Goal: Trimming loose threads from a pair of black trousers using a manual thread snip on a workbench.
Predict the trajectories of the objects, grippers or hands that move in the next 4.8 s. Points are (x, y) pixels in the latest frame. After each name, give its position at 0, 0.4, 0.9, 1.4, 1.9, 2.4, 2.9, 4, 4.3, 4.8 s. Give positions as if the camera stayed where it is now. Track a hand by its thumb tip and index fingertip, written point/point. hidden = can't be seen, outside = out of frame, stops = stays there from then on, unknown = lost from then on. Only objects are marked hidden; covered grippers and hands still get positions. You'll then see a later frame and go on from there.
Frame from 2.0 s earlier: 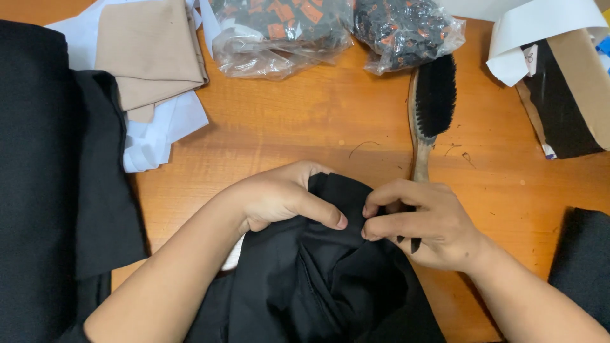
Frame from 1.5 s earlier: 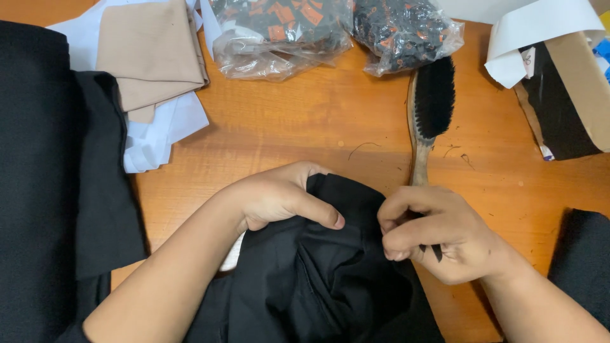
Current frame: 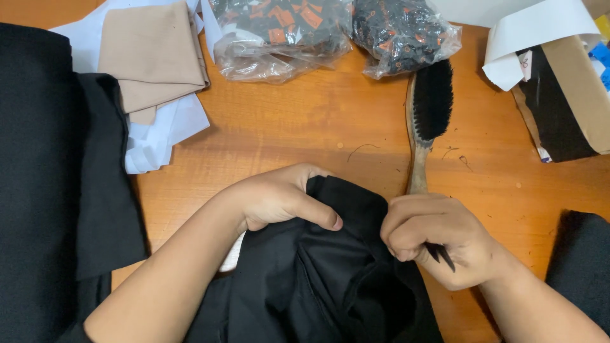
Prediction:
black thread snip: (436, 248) (460, 215) (410, 237) (431, 220) (408, 231) (403, 222) (387, 246) (408, 215) (415, 201) (415, 218)
left hand: (337, 228)/(351, 220) (339, 226)/(355, 217) (336, 229)/(355, 218) (343, 232)/(344, 216) (347, 234)/(350, 219) (337, 228)/(357, 214) (341, 224)/(351, 205) (348, 222)/(357, 195) stops
right hand: (407, 238)/(408, 262) (433, 227)/(419, 227) (382, 227)/(360, 228) (390, 211)/(388, 225) (380, 215)/(356, 233) (353, 244)/(365, 221) (357, 221)/(363, 228) (376, 213)/(372, 223) (396, 206)/(389, 222) (380, 216)/(376, 231)

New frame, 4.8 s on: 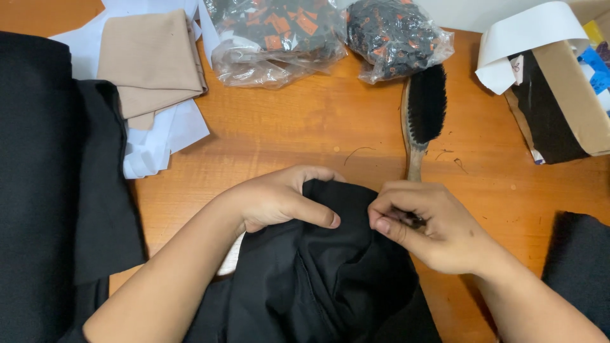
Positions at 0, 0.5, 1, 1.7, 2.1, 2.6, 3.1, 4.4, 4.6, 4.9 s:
black trousers: (316, 273) (316, 273) (318, 276) (322, 273) (323, 279) (324, 278) (330, 273) stops
black thread snip: (410, 219) (411, 213) (414, 233) (402, 215) (396, 217) (394, 197) (389, 219) (392, 215) (386, 216) (385, 217)
left hand: (340, 224)/(353, 195) (337, 226)/(353, 195) (341, 233)/(358, 203) (352, 216)/(359, 166) (371, 224)/(372, 210) (361, 211)/(364, 208) stops
right hand: (376, 217)/(372, 231) (379, 222)/(382, 229) (376, 248)/(382, 261) (377, 201)/(369, 211) (373, 201)/(362, 214) (395, 197)/(370, 189) (375, 224)/(363, 212) (370, 219)/(358, 212) (365, 223)/(355, 209) (364, 221)/(355, 212)

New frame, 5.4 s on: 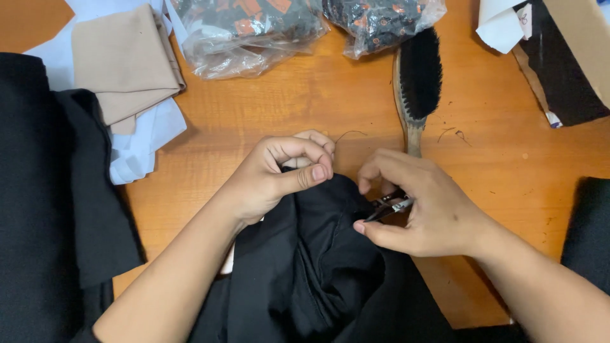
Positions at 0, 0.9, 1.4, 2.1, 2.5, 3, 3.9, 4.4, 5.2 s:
black trousers: (316, 268) (338, 291) (354, 289) (335, 238) (337, 225) (340, 230) (340, 225) (339, 228) (342, 239)
black thread snip: (389, 207) (447, 188) (507, 181) (442, 97) (460, 112) (468, 121) (464, 116) (463, 115) (454, 129)
left hand: (327, 172)/(327, 176) (366, 302)/(298, 259) (392, 242)/(345, 259) (348, 121)/(346, 120) (344, 122)/(350, 121) (366, 132)/(358, 135) (342, 115)/(350, 119) (334, 114)/(342, 119) (357, 131)/(361, 128)
right hand: (358, 226)/(363, 196) (404, 186)/(415, 165) (456, 171)/(479, 151) (416, 97)/(430, 60) (430, 110)/(429, 94) (433, 111)/(433, 101) (430, 107)/(430, 96) (430, 106)/(429, 95) (426, 107)/(417, 100)

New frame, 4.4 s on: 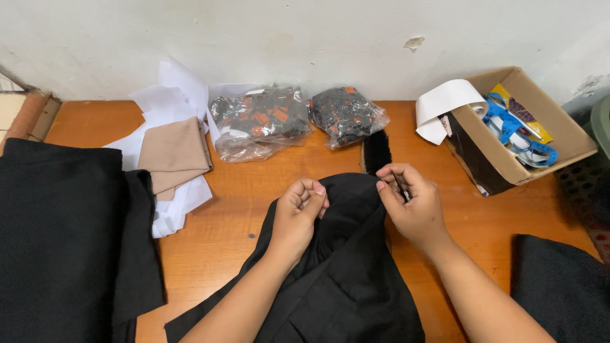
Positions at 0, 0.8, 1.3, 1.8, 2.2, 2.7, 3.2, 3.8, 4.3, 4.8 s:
black thread snip: (403, 189) (395, 198) (381, 209) (388, 206) (383, 207) (392, 204) (383, 210) (417, 189) (381, 211) (384, 210)
left hand: (319, 188)/(325, 191) (335, 199)/(338, 198) (335, 199)/(340, 201) (332, 198)/(338, 201) (337, 201)/(344, 204) (332, 199)/(343, 205) (334, 203)/(342, 208) (334, 202)/(340, 205) (342, 221)/(351, 207) (336, 219)/(340, 216)
right hand: (382, 183)/(380, 176) (377, 184)/(369, 180) (365, 195)/(362, 197) (369, 192)/(367, 195) (357, 196)/(357, 196) (370, 188)/(370, 197) (359, 199)/(358, 197) (395, 171)/(387, 177) (354, 203)/(348, 197) (357, 204)/(350, 210)

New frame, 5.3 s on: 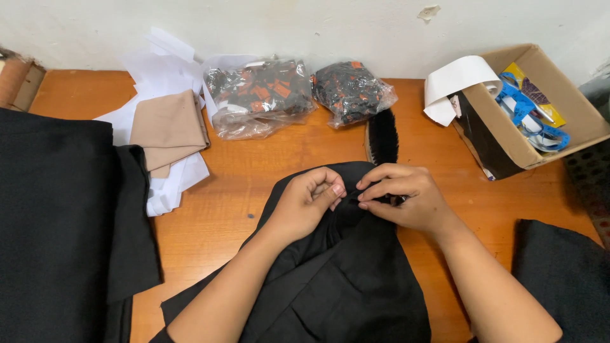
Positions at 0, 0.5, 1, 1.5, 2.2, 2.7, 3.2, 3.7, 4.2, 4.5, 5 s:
left hand: (339, 186)/(346, 191) (345, 191)/(348, 199) (342, 199)/(345, 202) (357, 206)/(361, 208) (350, 199)/(354, 205) (354, 201)/(357, 207) (355, 205)/(361, 209) (356, 204)/(361, 208) (356, 205)/(361, 208) (355, 203)/(361, 204) (356, 201)/(362, 202)
right hand: (356, 199)/(358, 201) (352, 203)/(351, 204) (358, 193)/(356, 195) (356, 189)/(353, 191) (389, 197)/(369, 199) (375, 173)/(384, 196) (367, 187)/(395, 204) (365, 189)/(395, 206) (363, 193)/(391, 206) stops

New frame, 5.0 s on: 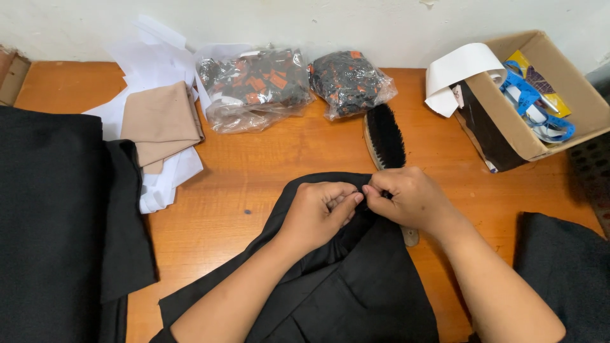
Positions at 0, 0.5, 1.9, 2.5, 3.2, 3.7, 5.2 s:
black thread snip: (385, 194) (386, 191) (384, 195) (384, 193) (381, 193) (382, 196) (485, 230)
left hand: (355, 196)/(361, 197) (356, 199)/(364, 201) (358, 199)/(367, 198) (357, 198)/(366, 195) (355, 195)/(365, 190) (353, 196)/(363, 188) (325, 188)/(324, 201)
right hand: (364, 186)/(389, 203) (366, 182)/(392, 200) (363, 188)/(389, 203) (367, 187)/(388, 202) (362, 188)/(389, 202) (358, 190)/(388, 204) (440, 273)/(447, 254)

